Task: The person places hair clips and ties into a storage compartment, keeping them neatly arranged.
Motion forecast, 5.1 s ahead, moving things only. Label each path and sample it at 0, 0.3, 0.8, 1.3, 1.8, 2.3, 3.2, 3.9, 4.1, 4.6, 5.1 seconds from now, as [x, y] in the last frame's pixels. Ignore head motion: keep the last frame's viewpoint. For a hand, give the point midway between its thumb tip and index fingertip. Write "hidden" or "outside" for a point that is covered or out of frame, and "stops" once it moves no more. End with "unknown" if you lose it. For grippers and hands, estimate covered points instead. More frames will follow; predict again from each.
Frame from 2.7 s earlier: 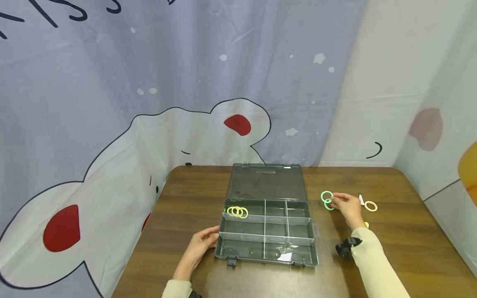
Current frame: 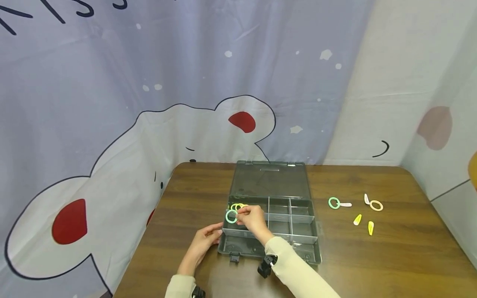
green hair tie: [232, 216] [234, 218] [234, 224] stops
right hand: [235, 214] [236, 215] [235, 219] [235, 219] [244, 199] [283, 174] [335, 195] [332, 203] [335, 203] [335, 202] [330, 202]

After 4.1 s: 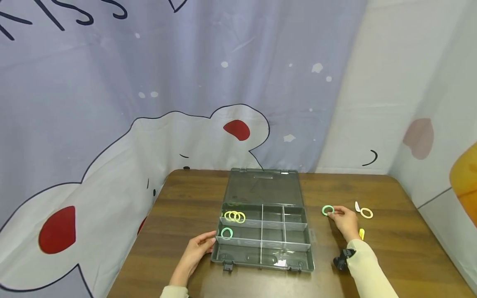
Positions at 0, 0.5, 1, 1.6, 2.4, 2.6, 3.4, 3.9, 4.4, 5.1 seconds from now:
green hair tie: [328, 210] [330, 212] [324, 209] [315, 200] [263, 209] [254, 213] [236, 225] [234, 230] stops
right hand: [327, 210] [327, 208] [322, 209] [316, 197] [264, 205] [253, 210] [237, 224] [234, 230] [236, 229] [269, 204]

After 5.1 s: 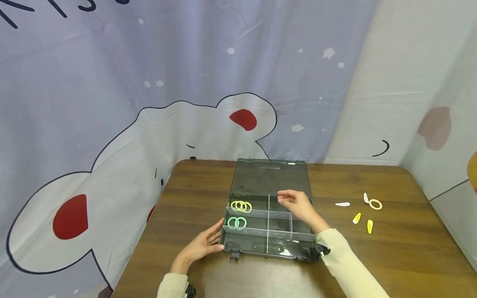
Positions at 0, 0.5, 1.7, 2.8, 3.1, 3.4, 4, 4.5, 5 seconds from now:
pale peach hair tie: [376, 204] [376, 204] [375, 204] [374, 208] [375, 206] [370, 202] [331, 197] [295, 198] [267, 203]
right hand: [276, 196] [333, 186] [375, 202] [377, 206] [375, 205] [367, 199] [329, 192] [293, 193] [267, 198]

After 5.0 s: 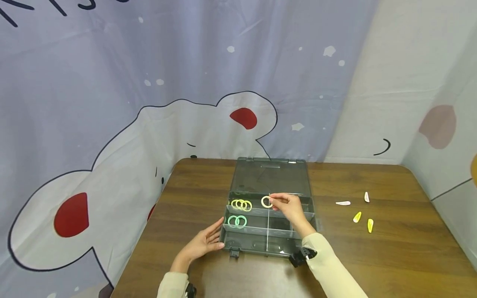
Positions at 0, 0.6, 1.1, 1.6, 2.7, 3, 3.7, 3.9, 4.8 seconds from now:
pale peach hair tie: [267, 202] [254, 211] [249, 216] [251, 221] [255, 223] stops
right hand: [267, 197] [253, 207] [248, 213] [251, 218] [253, 211] [261, 202] [317, 190] [337, 193] [356, 214]

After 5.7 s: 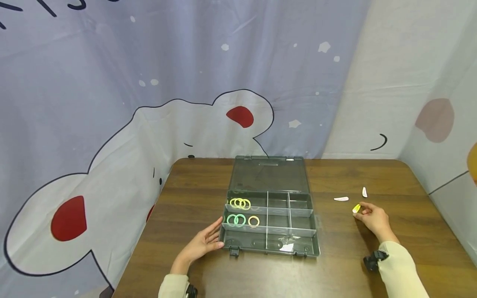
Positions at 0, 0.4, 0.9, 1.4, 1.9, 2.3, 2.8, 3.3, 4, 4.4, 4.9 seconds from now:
yellow hair clip: [356, 209] [356, 209] [356, 208] [355, 207] [353, 205] [354, 202] [343, 197] [314, 197] [282, 205] [257, 214] [234, 228]
right hand: [353, 208] [352, 207] [352, 207] [351, 208] [348, 203] [350, 202] [340, 197] [312, 194] [278, 201] [254, 209] [232, 224]

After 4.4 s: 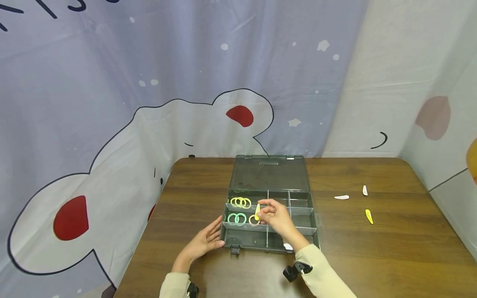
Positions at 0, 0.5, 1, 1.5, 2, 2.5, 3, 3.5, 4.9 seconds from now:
yellow hair clip: [257, 213] [235, 227] [228, 233] [229, 238] stops
right hand: [255, 208] [233, 223] [225, 228] [227, 234] [229, 232] [234, 229] [284, 197] [344, 191] [365, 213]

